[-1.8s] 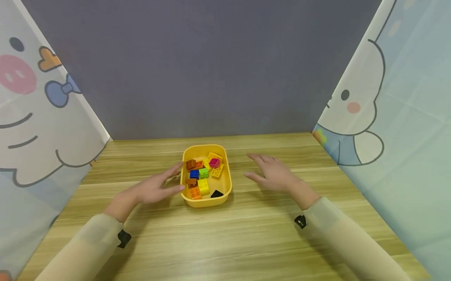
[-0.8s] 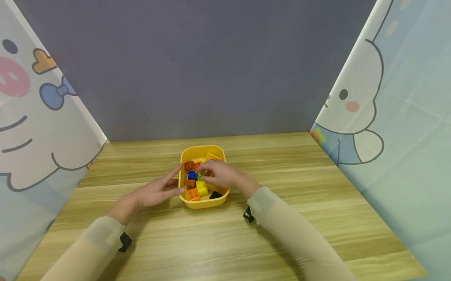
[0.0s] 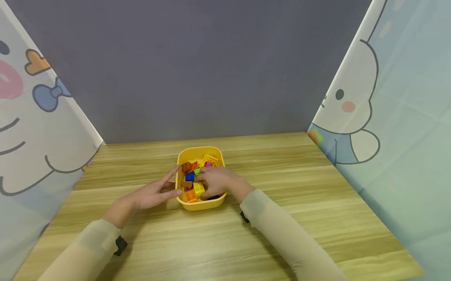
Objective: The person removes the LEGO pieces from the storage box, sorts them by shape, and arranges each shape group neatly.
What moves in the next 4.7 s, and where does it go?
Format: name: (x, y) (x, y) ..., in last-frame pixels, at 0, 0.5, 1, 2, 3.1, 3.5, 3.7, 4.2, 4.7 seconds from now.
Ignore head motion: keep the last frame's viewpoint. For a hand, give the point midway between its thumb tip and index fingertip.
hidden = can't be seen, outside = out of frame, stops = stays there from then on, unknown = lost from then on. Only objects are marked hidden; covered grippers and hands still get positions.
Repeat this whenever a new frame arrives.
yellow LEGO brick: (199, 189) (198, 188) (197, 187) (208, 166) (241, 158) (238, 160) (236, 161) stops
right hand: (194, 193) (193, 191) (193, 190) (204, 168) (239, 159) (236, 161) (234, 161) stops

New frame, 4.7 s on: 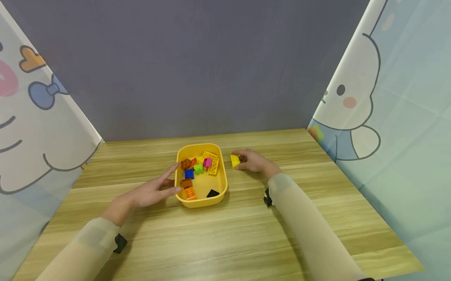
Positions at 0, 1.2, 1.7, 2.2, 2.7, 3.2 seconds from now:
right hand: (233, 161) (236, 159) (238, 151) (209, 163) (189, 191) (191, 197)

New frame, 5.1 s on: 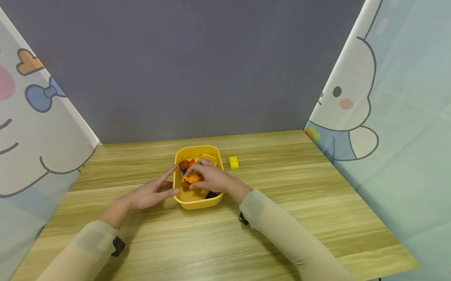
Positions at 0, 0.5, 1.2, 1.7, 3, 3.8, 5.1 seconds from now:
orange LEGO brick: (192, 178) (192, 175) (200, 162) (233, 150) (246, 159) stops
right hand: (185, 185) (188, 182) (197, 164) (232, 150) (245, 159) (245, 160) (241, 151)

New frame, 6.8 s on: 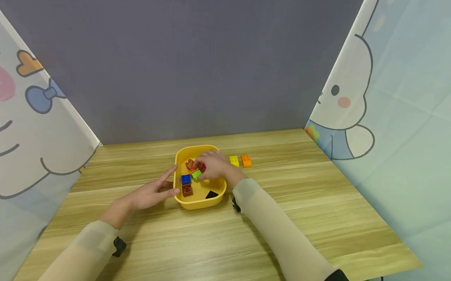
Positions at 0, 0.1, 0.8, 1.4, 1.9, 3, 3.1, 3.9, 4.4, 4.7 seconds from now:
orange LEGO brick: (193, 169) (193, 169) (195, 170) (192, 167) (195, 167) (197, 165) (197, 164) (212, 152) (233, 153) (248, 149)
right hand: (193, 176) (193, 177) (190, 174) (187, 167) (189, 166) (192, 169) (192, 168) (209, 154) (232, 155) (249, 151)

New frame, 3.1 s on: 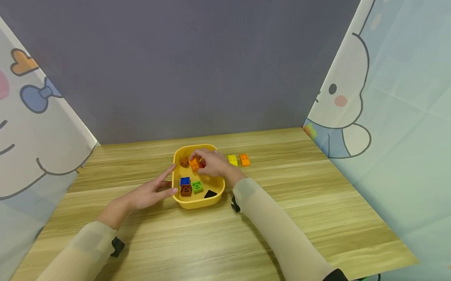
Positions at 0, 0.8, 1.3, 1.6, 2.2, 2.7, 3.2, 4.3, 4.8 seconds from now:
orange LEGO brick: (195, 163) (211, 151) (232, 152) (247, 148) (257, 155) stops
right hand: (190, 168) (207, 153) (231, 154) (247, 150) (258, 155) (257, 156) (257, 157) (250, 150) (217, 157)

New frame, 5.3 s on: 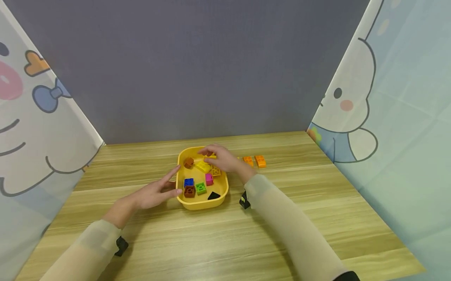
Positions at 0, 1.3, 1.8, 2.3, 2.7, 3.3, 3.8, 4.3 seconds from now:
yellow LEGO brick: (203, 166) (203, 170) (202, 170) (200, 165) (198, 162) (205, 149) (236, 151) (255, 151)
right hand: (199, 158) (197, 172) (197, 172) (195, 167) (193, 163) (202, 149) (234, 152) (255, 153)

